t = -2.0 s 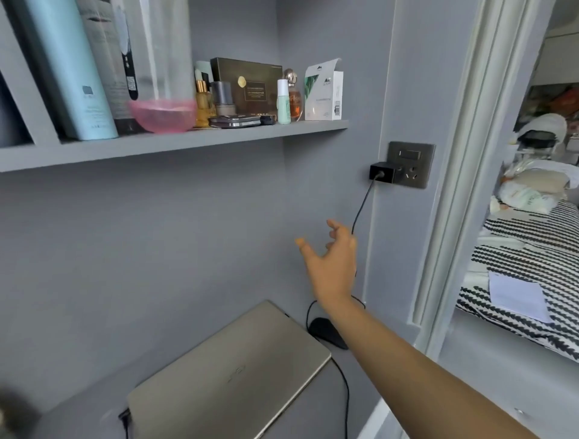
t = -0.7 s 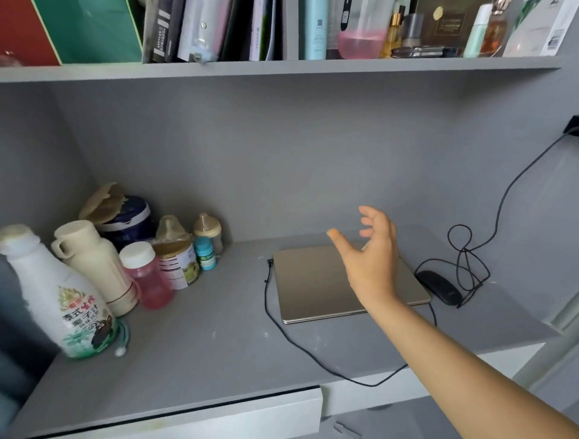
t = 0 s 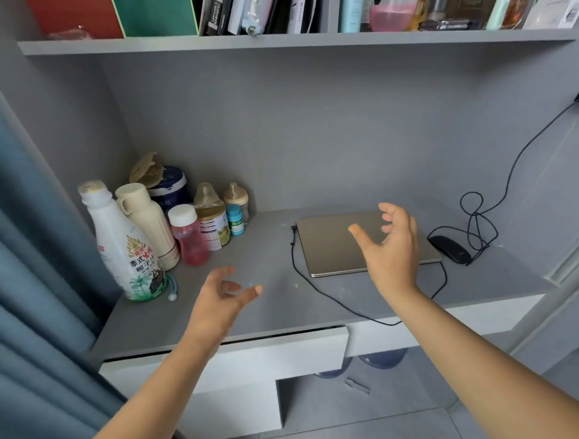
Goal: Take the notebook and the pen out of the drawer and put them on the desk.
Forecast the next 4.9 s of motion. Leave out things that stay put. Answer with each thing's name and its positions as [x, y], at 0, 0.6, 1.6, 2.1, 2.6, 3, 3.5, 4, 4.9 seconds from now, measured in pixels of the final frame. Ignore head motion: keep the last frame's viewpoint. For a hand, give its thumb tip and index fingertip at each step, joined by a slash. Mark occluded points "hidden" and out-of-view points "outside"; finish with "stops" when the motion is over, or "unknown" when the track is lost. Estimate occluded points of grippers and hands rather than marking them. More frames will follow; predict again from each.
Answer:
white-fronted desk drawer: [231, 362] [231, 362] [226, 368] [221, 368] [221, 386] [219, 405] outside outside outside
left hand: [261, 286]/[240, 268] [281, 301]/[253, 289] [299, 341]/[271, 335] [297, 352]/[274, 328] [281, 377]/[271, 343] [288, 401]/[274, 363] outside/[277, 399] outside/[278, 430] outside
right hand: [352, 226]/[378, 205] [355, 256]/[374, 232] [342, 349]/[326, 325] [333, 345]/[320, 328] [363, 405]/[339, 370] [337, 383]/[333, 360] [331, 417]/[352, 405] outside/[356, 429] [297, 428]/[303, 401]

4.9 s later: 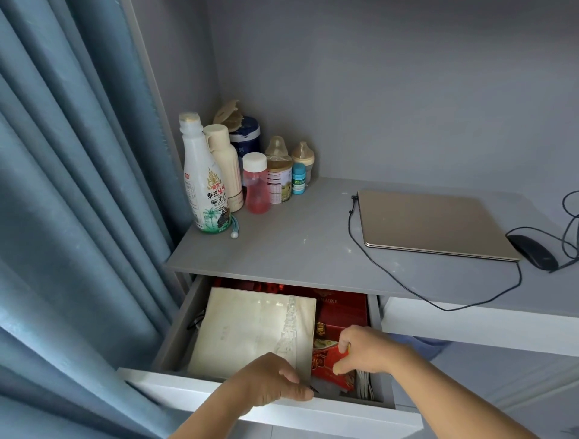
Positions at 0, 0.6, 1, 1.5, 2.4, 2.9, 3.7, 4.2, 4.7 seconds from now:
cream notebook with a city sketch: [256, 333] [253, 335] [256, 340] [262, 328] [368, 221] [388, 228] [392, 248] stops
left hand: [315, 392]/[305, 385] [287, 369]/[281, 362] [244, 361]/[247, 359] [233, 338]/[229, 349] [285, 342]/[277, 340] [300, 359]/[295, 350] [286, 387]/[291, 383] [292, 376]/[290, 373] [286, 371]/[289, 374]
right hand: [333, 370]/[341, 351] [277, 320]/[283, 282] [252, 319]/[266, 305] [266, 305]/[276, 295] [395, 200]/[395, 205] [418, 217]/[417, 219] [425, 238]/[424, 240] stops

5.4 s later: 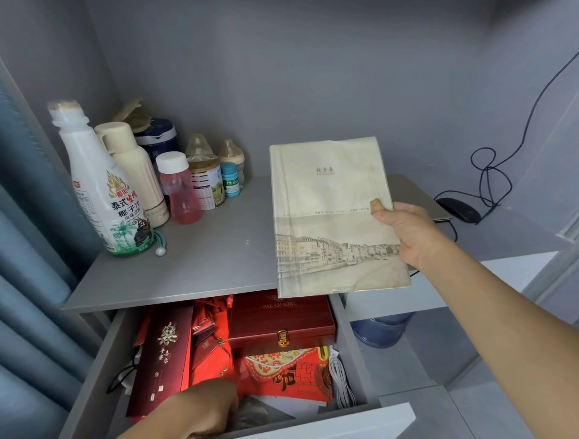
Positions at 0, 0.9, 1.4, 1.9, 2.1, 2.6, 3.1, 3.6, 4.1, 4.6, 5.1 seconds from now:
white-fronted desk drawer: [262, 433] [262, 433] [262, 433] [228, 428] [218, 417] [222, 389] [223, 348] [223, 320] [221, 306] [200, 297] hidden
cream notebook with a city sketch: [335, 217] [328, 219] [335, 205] [335, 199] [335, 205] [337, 205] [334, 203] [343, 202] [343, 199] [327, 172] [294, 179]
silver pen: hidden [201, 426] [207, 401] [214, 374] [208, 357] [196, 333] [195, 302] [204, 282] [216, 274] [195, 222] [207, 181]
left hand: [221, 407]/[226, 413] [223, 433]/[236, 412] unknown
right hand: [365, 204]/[365, 206] [359, 205]/[360, 206] [364, 190]/[365, 192] [362, 184]/[364, 188] [363, 190]/[365, 193] [363, 189]/[365, 194] [359, 188]/[363, 193] [368, 185]/[370, 191] [369, 185]/[371, 190] [352, 157]/[354, 163] [317, 163]/[317, 167]

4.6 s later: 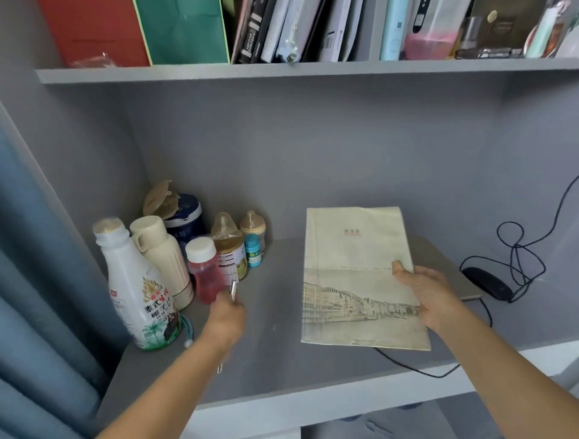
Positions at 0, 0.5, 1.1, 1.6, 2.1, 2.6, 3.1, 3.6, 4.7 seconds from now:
cream notebook with a city sketch: [360, 276] [324, 272] [307, 267] [293, 282] [291, 298] [289, 304] [290, 301] stops
silver pen: [227, 326] [238, 278] [249, 269] [242, 277] [248, 292] [255, 290] [250, 290] [258, 294] [265, 284]
left hand: [239, 300]/[236, 301] [240, 266]/[242, 252] [254, 256]/[242, 232] [248, 263]/[239, 241] [254, 281]/[248, 256] [260, 279]/[253, 256] [255, 282]/[249, 261] [260, 294]/[255, 274] [278, 281]/[252, 268]
right hand: [386, 263]/[388, 268] [347, 258]/[347, 262] [326, 252]/[327, 257] [309, 268]/[317, 250] [306, 283]/[311, 268] [302, 283]/[319, 273] [310, 278]/[321, 267] [321, 276]/[328, 263] [333, 274]/[340, 259]

